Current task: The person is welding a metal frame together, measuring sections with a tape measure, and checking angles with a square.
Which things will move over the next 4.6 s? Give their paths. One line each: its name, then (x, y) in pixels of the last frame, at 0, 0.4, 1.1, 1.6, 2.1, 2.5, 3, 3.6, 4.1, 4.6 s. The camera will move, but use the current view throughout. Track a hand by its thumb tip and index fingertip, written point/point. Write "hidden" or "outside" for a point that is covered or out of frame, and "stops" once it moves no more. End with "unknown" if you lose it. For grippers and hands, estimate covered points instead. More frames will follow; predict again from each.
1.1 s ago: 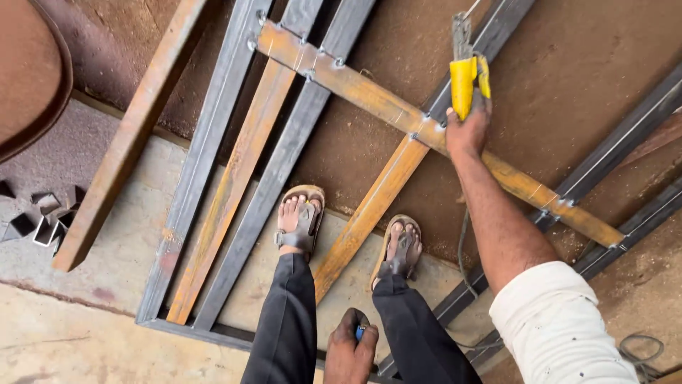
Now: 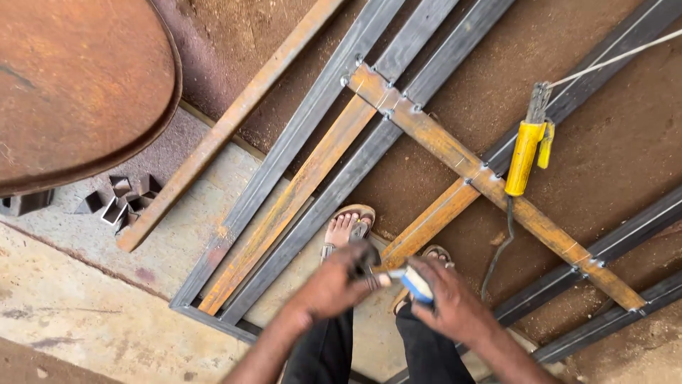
blue and white tape measure: (417, 284) (469, 214) (512, 166) (517, 167) (488, 204) (475, 196) (469, 196) (446, 170) (434, 191) (400, 193)
left hand: (382, 276)/(365, 262) (338, 170)/(314, 140) (343, 163)/(320, 143) (344, 160)/(322, 141) stops
right hand: (413, 302)/(414, 255) (463, 233)/(460, 199) (503, 180)/(504, 153) (507, 180)/(508, 152) (483, 213)/(481, 191) (468, 207)/(468, 185) (465, 203)/(460, 181) (440, 179)/(434, 158) (422, 198)/(436, 165) (397, 200)/(405, 183)

